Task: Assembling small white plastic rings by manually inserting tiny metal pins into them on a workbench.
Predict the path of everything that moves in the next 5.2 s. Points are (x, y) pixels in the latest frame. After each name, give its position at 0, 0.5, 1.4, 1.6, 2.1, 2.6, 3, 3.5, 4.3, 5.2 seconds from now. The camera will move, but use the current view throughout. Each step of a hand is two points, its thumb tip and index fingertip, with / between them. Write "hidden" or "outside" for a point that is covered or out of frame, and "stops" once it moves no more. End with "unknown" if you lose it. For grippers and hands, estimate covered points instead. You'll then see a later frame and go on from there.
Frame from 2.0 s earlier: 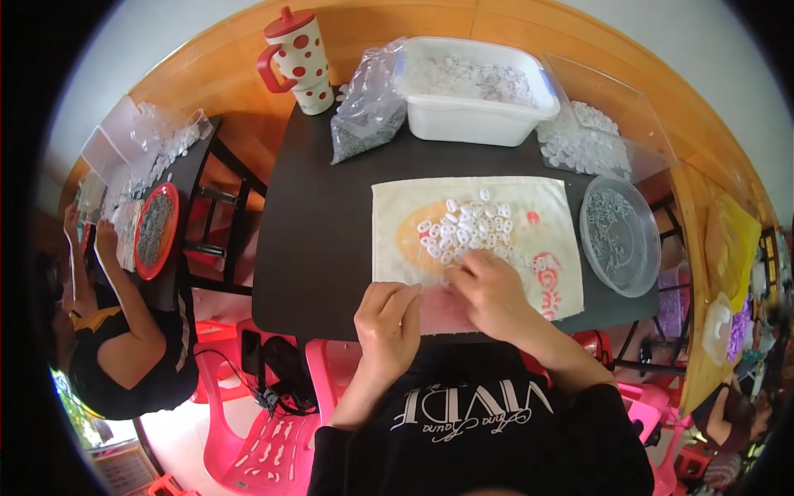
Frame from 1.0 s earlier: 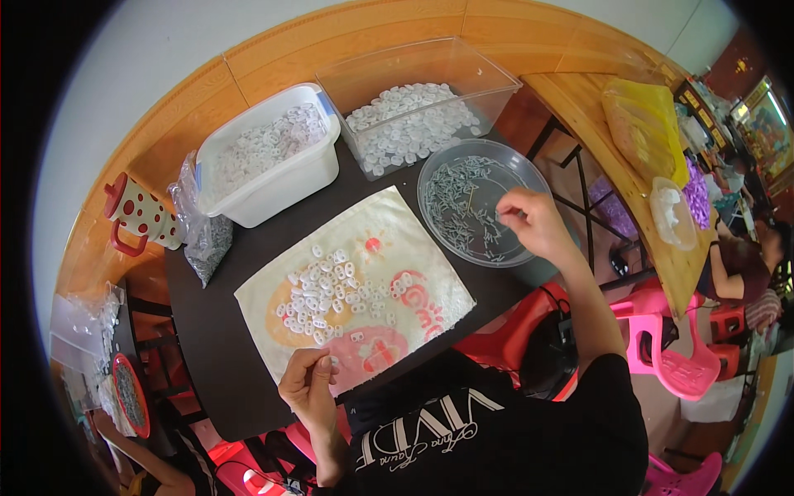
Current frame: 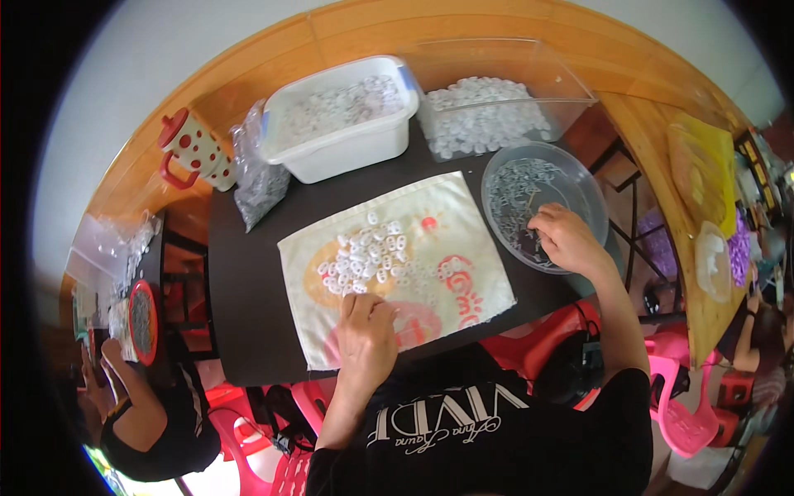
tiny metal pin: hidden (537, 221) (403, 307) (400, 309) (396, 312) (397, 312) (399, 315) (403, 312) hidden hidden
right hand: (545, 235)/(536, 228) (548, 223)/(543, 219) (415, 304)/(407, 299) (411, 307)/(405, 303) (410, 310)/(404, 306) (413, 310)/(406, 308) (413, 313)/(404, 312) (412, 313)/(401, 313) (418, 302)/(412, 293) (441, 288)/(429, 279)

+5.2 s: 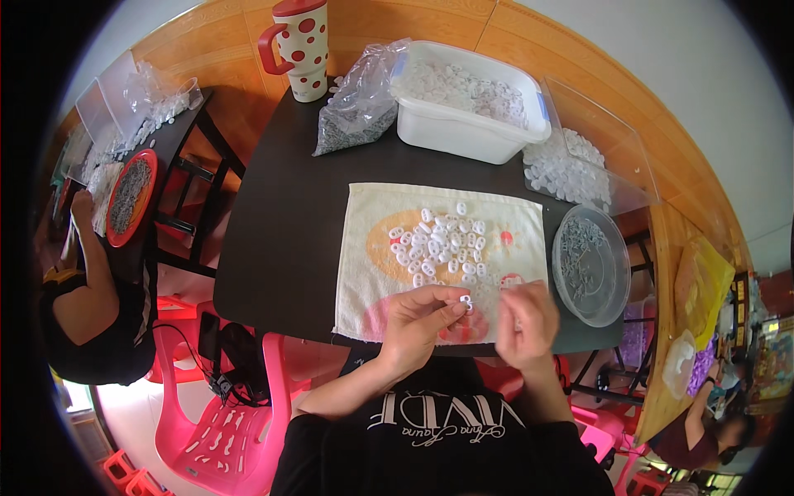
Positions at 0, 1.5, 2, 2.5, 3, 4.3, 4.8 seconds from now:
small white plastic insert: (466, 301) (402, 311) (447, 314) (475, 308) (480, 312) (477, 318) (477, 323)
white oval plastic ring: hidden hidden (473, 294) (486, 291) (485, 300) (475, 310) (476, 315)
left hand: (458, 308)/(463, 292) (397, 318)/(399, 295) (439, 318)/(445, 306) (466, 317)/(472, 304) (472, 321)/(481, 288) (469, 325)/(477, 300) (468, 328)/(477, 303)
right hand: (512, 300)/(515, 288) (437, 312)/(429, 298) (481, 294)/(481, 289) (493, 294)/(496, 288) (493, 301)/(497, 298) (485, 315)/(487, 308) (485, 321)/(486, 312)

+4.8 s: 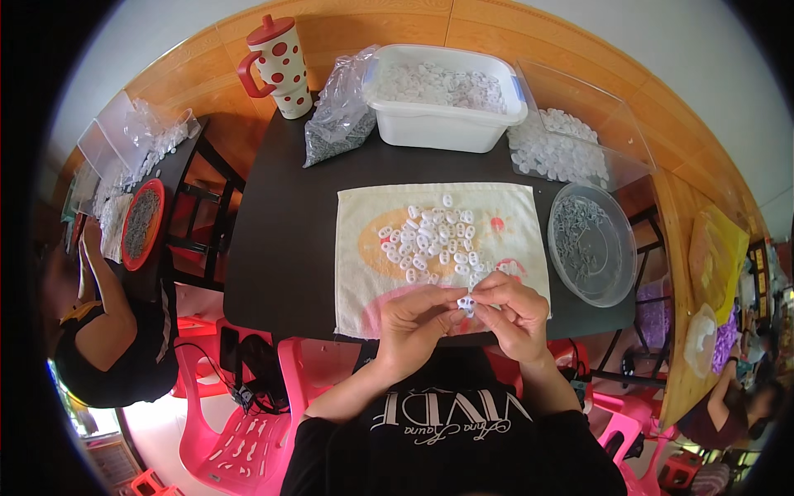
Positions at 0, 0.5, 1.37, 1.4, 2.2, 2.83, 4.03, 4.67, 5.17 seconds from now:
white oval plastic ring: (465, 303) (460, 303) hidden hidden hidden (595, 133) hidden hidden hidden
small white plastic insert: hidden hidden hidden hidden hidden hidden hidden (442, 306) (460, 297)
left hand: (459, 316)/(464, 290) (452, 309)/(458, 293) (424, 318)/(438, 311) (424, 319)/(438, 313) (425, 324)/(435, 318) (430, 319)/(439, 308) (436, 317)/(441, 308) (437, 301)/(442, 291) (453, 294)/(458, 282)
right hand: (476, 308)/(473, 298) (468, 308)/(467, 301) (451, 339)/(454, 329) (451, 340)/(453, 330) (445, 339)/(449, 332) (602, 155)/(602, 159) (480, 255)/(477, 249) (513, 285)/(514, 280) (573, 269)/(572, 262)

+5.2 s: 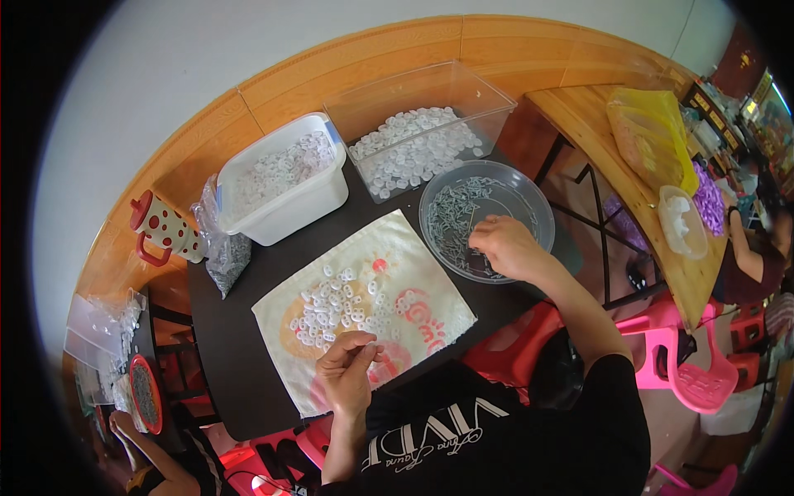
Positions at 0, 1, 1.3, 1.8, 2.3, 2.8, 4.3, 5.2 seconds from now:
right hand: (486, 254)/(479, 248) (492, 233)/(483, 230) (486, 244)/(476, 244) (489, 243)/(483, 239) (489, 244)/(478, 242) (494, 238)/(489, 237) (495, 236)/(482, 230) (409, 313)/(407, 303)

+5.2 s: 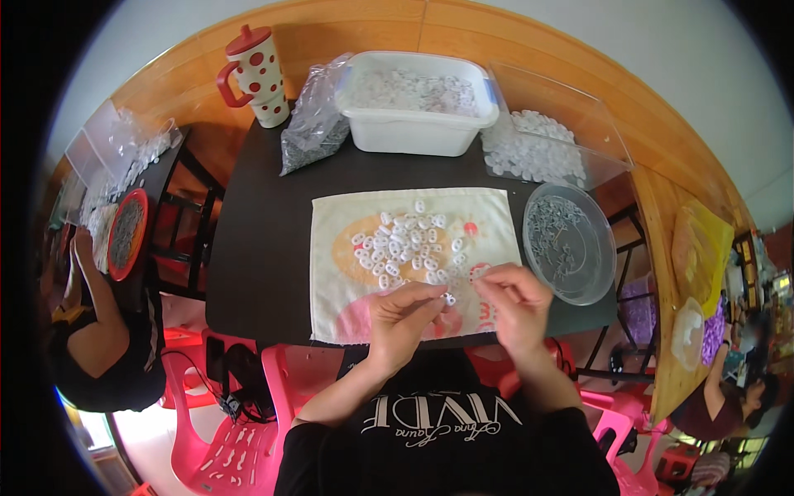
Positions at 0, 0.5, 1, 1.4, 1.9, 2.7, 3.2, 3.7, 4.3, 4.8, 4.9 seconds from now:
small white plastic insert: (449, 299) (436, 300) (436, 298) (433, 300) (426, 293) (427, 298) (426, 296) (412, 290) stops
tiny metal pin: (471, 280) (436, 287) (434, 288) (433, 291) (427, 287) hidden hidden hidden hidden hidden hidden
left hand: (437, 305)/(444, 291) (427, 306)/(429, 293) (425, 305)/(427, 293) (423, 305)/(424, 293) (416, 300)/(416, 290) (418, 300)/(419, 291) (417, 300)/(420, 286) (405, 297)/(405, 287) unknown
right hand: (487, 285)/(492, 276) (442, 290)/(445, 284) (442, 289)/(447, 283) (438, 295)/(442, 288) (435, 291)/(438, 290) (430, 284)/(419, 280) (457, 276)/(455, 264) (446, 271)/(438, 262) (453, 267)/(444, 259) (450, 281)/(435, 273) (448, 280)/(434, 273)

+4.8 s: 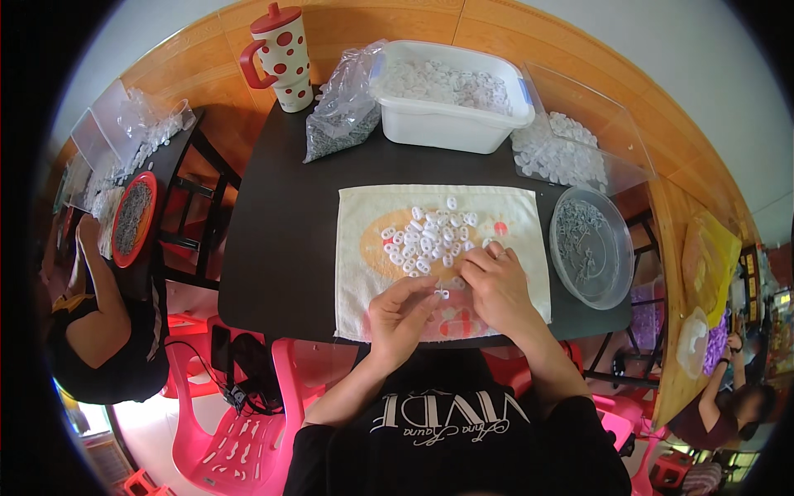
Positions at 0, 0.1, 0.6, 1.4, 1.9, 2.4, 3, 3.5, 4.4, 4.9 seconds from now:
small white plastic insert: (443, 294) (442, 295) (415, 296) (442, 295) (443, 296) (444, 295) (447, 299) (449, 300) (439, 294) (451, 309)
white oval plastic ring: hidden hidden hidden hidden (483, 282) (468, 292) (460, 287) (451, 295) (465, 291) (455, 291)
left hand: (432, 298)/(433, 279) (432, 299)/(434, 280) (408, 300)/(410, 282) (430, 300)/(432, 280) (432, 302)/(434, 282) (436, 301)/(437, 283) (439, 303)/(441, 288) (439, 304)/(444, 291) (426, 299)/(429, 283) (445, 312)/(448, 282)
right hand: (477, 280)/(464, 271) (475, 280)/(462, 272) (448, 294)/(448, 282) (477, 292)/(471, 282) (481, 291)/(479, 271) (469, 298)/(466, 280) (462, 296)/(458, 276) (459, 291)/(453, 285) stops

